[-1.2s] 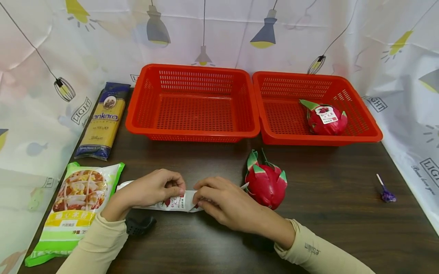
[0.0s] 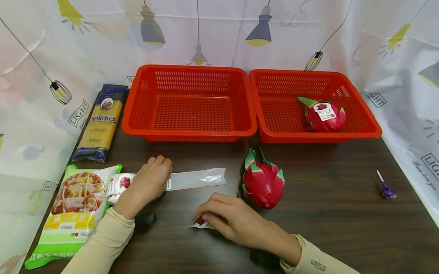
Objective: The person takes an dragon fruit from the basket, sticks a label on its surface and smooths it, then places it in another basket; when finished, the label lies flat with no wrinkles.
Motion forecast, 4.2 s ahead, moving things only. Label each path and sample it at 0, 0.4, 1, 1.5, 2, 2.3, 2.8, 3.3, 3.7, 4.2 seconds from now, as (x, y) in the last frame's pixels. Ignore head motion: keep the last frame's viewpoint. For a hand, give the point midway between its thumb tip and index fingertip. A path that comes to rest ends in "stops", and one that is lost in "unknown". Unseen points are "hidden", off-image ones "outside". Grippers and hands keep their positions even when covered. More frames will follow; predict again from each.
white dragon fruit sticker: (203, 223) (214, 220) (234, 211) (244, 205) (258, 180) (256, 175) (259, 175) stops
left hand: (177, 173) (182, 173) (235, 204) (250, 194) (263, 168) (262, 164) (265, 164) (263, 162) (260, 162) (258, 164)
right hand: (208, 215) (221, 210) (243, 200) (260, 216) (277, 193) (276, 185) (281, 186) (281, 185) (281, 187) (285, 188)

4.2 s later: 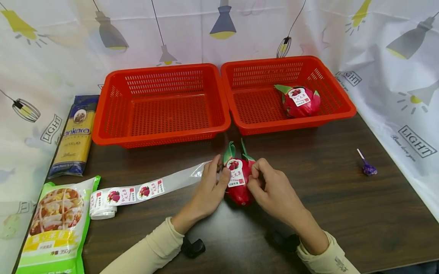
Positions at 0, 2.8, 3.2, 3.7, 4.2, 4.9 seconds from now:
red dragon fruit with green tips: (239, 181) (270, 98) (273, 93) (269, 101) (269, 104) (265, 104)
white dragon fruit sticker: (235, 173) (261, 92) (268, 84) (267, 93) (267, 95) (262, 96)
left hand: (234, 159) (277, 97) (279, 92) (275, 100) (277, 104) (274, 105)
right hand: (261, 179) (354, 112) (355, 113) (354, 113) stops

